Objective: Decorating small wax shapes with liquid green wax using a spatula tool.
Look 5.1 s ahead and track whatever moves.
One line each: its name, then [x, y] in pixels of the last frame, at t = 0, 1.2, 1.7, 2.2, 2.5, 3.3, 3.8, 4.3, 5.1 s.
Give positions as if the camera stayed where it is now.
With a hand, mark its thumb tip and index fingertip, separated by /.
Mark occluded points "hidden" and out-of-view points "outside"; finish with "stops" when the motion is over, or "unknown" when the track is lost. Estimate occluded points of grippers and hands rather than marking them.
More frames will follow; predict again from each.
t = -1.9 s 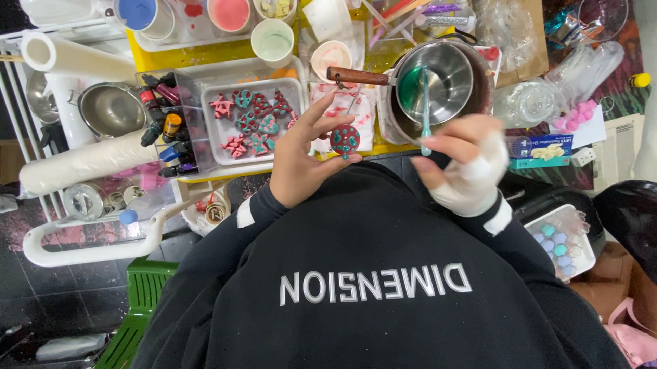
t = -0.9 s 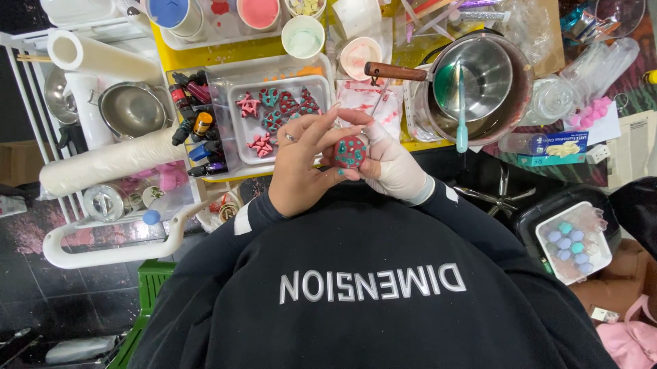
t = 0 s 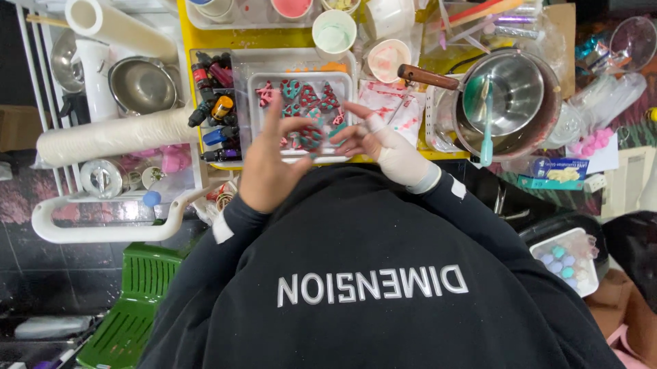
round red and teal wax shape: [309, 136] hidden hidden [272, 100] stops
left hand: [311, 160]/[277, 93] [267, 104]/[253, 62] [268, 96]/[252, 51] [363, 132]/[317, 50] [409, 140]/[391, 56] [489, 142]/[471, 21] [451, 134]/[431, 46] [461, 121]/[474, 78] [505, 119]/[503, 111]
right hand: [364, 136]/[345, 106] [372, 131]/[361, 121] [376, 133]/[365, 124] [383, 154]/[379, 131] [400, 160]/[407, 133] [506, 130]/[522, 111] [509, 98]/[532, 84] [519, 101]/[564, 70] [508, 118]/[558, 78]

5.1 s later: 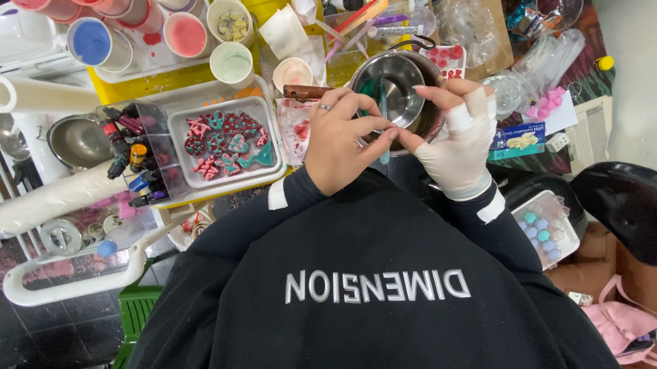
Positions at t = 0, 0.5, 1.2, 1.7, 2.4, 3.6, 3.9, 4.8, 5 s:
teal plastic pipette: [384, 109] [384, 109] [384, 109] [376, 118] [431, 86] [423, 87] [422, 87] [418, 84] [421, 92]
pink snowflake wax shape: [207, 167] [207, 167] [207, 167] [207, 167] [209, 165] [261, 169] [299, 171] [318, 165] [322, 159]
left hand: [391, 135]/[388, 127] [379, 110]/[381, 100] [320, 134]/[313, 128] [210, 189]/[176, 172] [212, 175]/[200, 171] [270, 182]/[247, 164] [305, 187]/[288, 152] [316, 180]/[314, 149] [324, 179]/[319, 143]
right hand: [399, 130]/[422, 90] [394, 120]/[413, 92] [379, 171]/[372, 136] [382, 143]/[376, 133] [451, 91]/[463, 91] [450, 77]/[456, 84] [446, 72]/[450, 74] [439, 76]/[446, 70] [449, 86]/[454, 76]

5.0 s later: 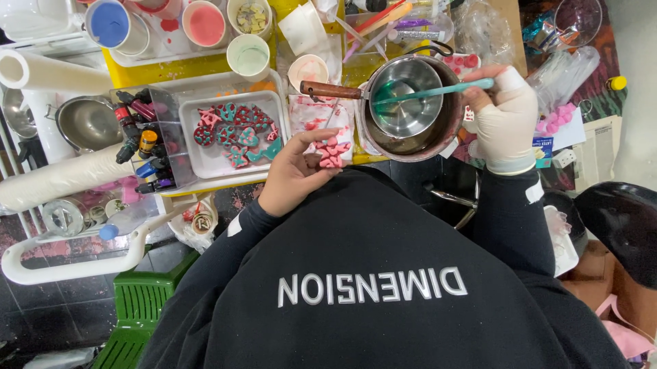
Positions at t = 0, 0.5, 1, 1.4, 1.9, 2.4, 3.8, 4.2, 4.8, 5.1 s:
teal plastic pipette: [435, 92] [467, 104] [482, 95] [505, 114] [464, 138] [455, 148] [453, 151] [462, 157] [446, 151] [447, 154]
pink snowflake wax shape: [332, 152] [351, 146] [369, 132] [374, 137] [365, 143] [365, 144] [364, 145] [362, 139] stops
left hand: [332, 172]/[330, 135] [358, 167]/[349, 131] [373, 154]/[373, 106] [379, 159]/[376, 118] [371, 161]/[363, 128] [372, 162]/[363, 128] [370, 163]/[361, 128] [366, 158]/[357, 125] stops
right hand: [464, 87]/[470, 78] [490, 104]/[494, 99] [552, 84]/[532, 83] [590, 119]/[555, 113] [526, 157]/[517, 133] [497, 176]/[500, 150] [496, 184]/[499, 158] [512, 193]/[513, 165] [488, 187]/[489, 159] [490, 190]/[489, 162]

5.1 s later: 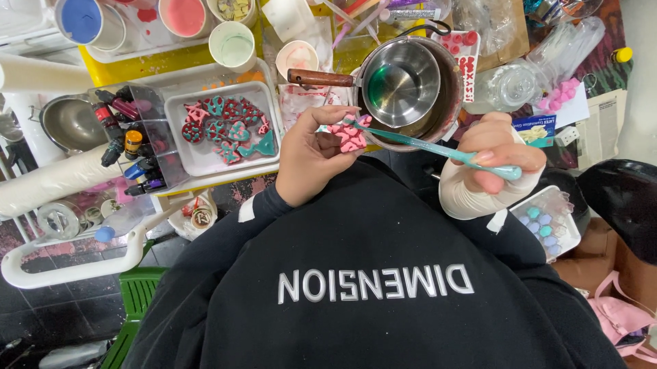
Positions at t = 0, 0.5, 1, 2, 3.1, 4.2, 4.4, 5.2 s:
teal plastic pipette: [437, 150] [446, 155] [432, 158] [437, 152] [488, 129] [501, 123] [505, 134] [485, 138]
pink snowflake wax shape: [349, 132] [350, 132] [351, 128] [350, 130] [408, 102] stops
left hand: [355, 152]/[341, 118] [354, 150]/[342, 115] [357, 147]/[344, 115] [355, 150]/[343, 116] [414, 122]/[411, 78] [410, 122]/[409, 78] [409, 122]/[406, 78] [405, 126]/[408, 79]
right hand: [483, 187]/[483, 156] [492, 194]/[496, 163] [478, 193]/[478, 163] [482, 185]/[485, 157] [532, 160]/[536, 137] [548, 157]/[552, 133] [553, 172]/[557, 143] [529, 168]/[527, 143]

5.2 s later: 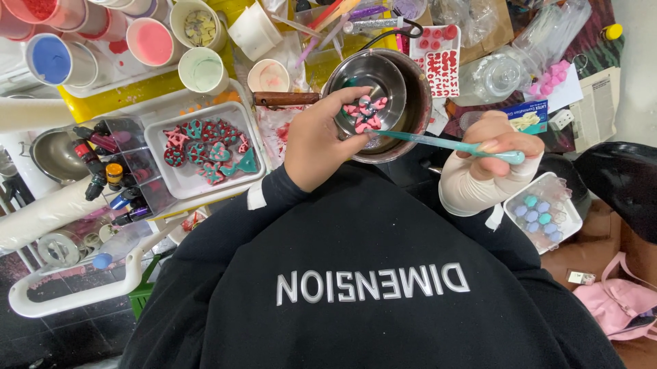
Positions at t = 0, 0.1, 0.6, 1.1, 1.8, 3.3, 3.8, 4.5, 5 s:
teal plastic pipette: [446, 144] [447, 142] [455, 135] [470, 136] [450, 141] [441, 138] [448, 135] [435, 127] [439, 122]
left hand: [370, 136]/[366, 89] [372, 135]/[367, 89] [372, 134]/[367, 89] [373, 134]/[366, 89] [372, 134]/[364, 89] [373, 140]/[368, 92] [373, 141]/[361, 82] [372, 144]/[349, 67] [373, 143]/[349, 67]
right hand: [490, 173]/[490, 145] [490, 170]/[492, 144] [502, 165]/[504, 138] [525, 171]/[527, 144] [491, 172]/[500, 147] [483, 166]/[486, 141] [495, 167]/[496, 137] [482, 150]/[484, 126] [488, 147]/[488, 121]

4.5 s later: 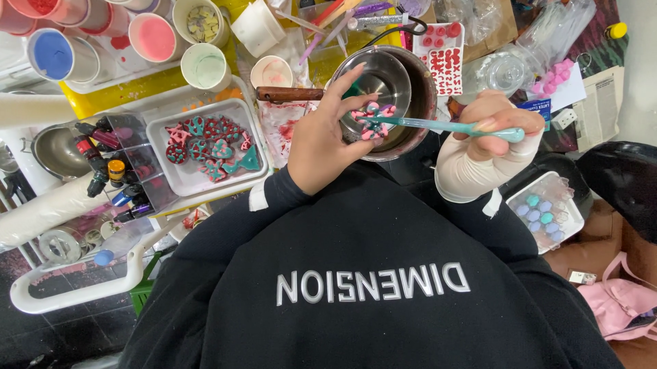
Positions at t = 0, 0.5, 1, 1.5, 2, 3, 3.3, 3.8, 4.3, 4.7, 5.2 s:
teal plastic pipette: [441, 126] [445, 120] [474, 126] [469, 128] [476, 130] [439, 123] [450, 120] [462, 121] [476, 125] [475, 125] [474, 149]
left hand: [377, 142]/[354, 65] [378, 142]/[354, 65] [376, 140]/[347, 62] [375, 138]/[347, 61] [374, 141]/[348, 63] [370, 144]/[342, 58] [371, 143]/[343, 58] [371, 145]/[340, 60] [368, 145]/[331, 63] stops
right hand: [489, 150]/[491, 125] [495, 147]/[496, 120] [525, 160]/[535, 133] [513, 162]/[524, 137] [531, 167]/[544, 137] [488, 146]/[486, 121] [500, 144]/[498, 119] [511, 150]/[513, 121] [531, 157]/[531, 130] [531, 157]/[530, 129] [526, 184]/[527, 155]

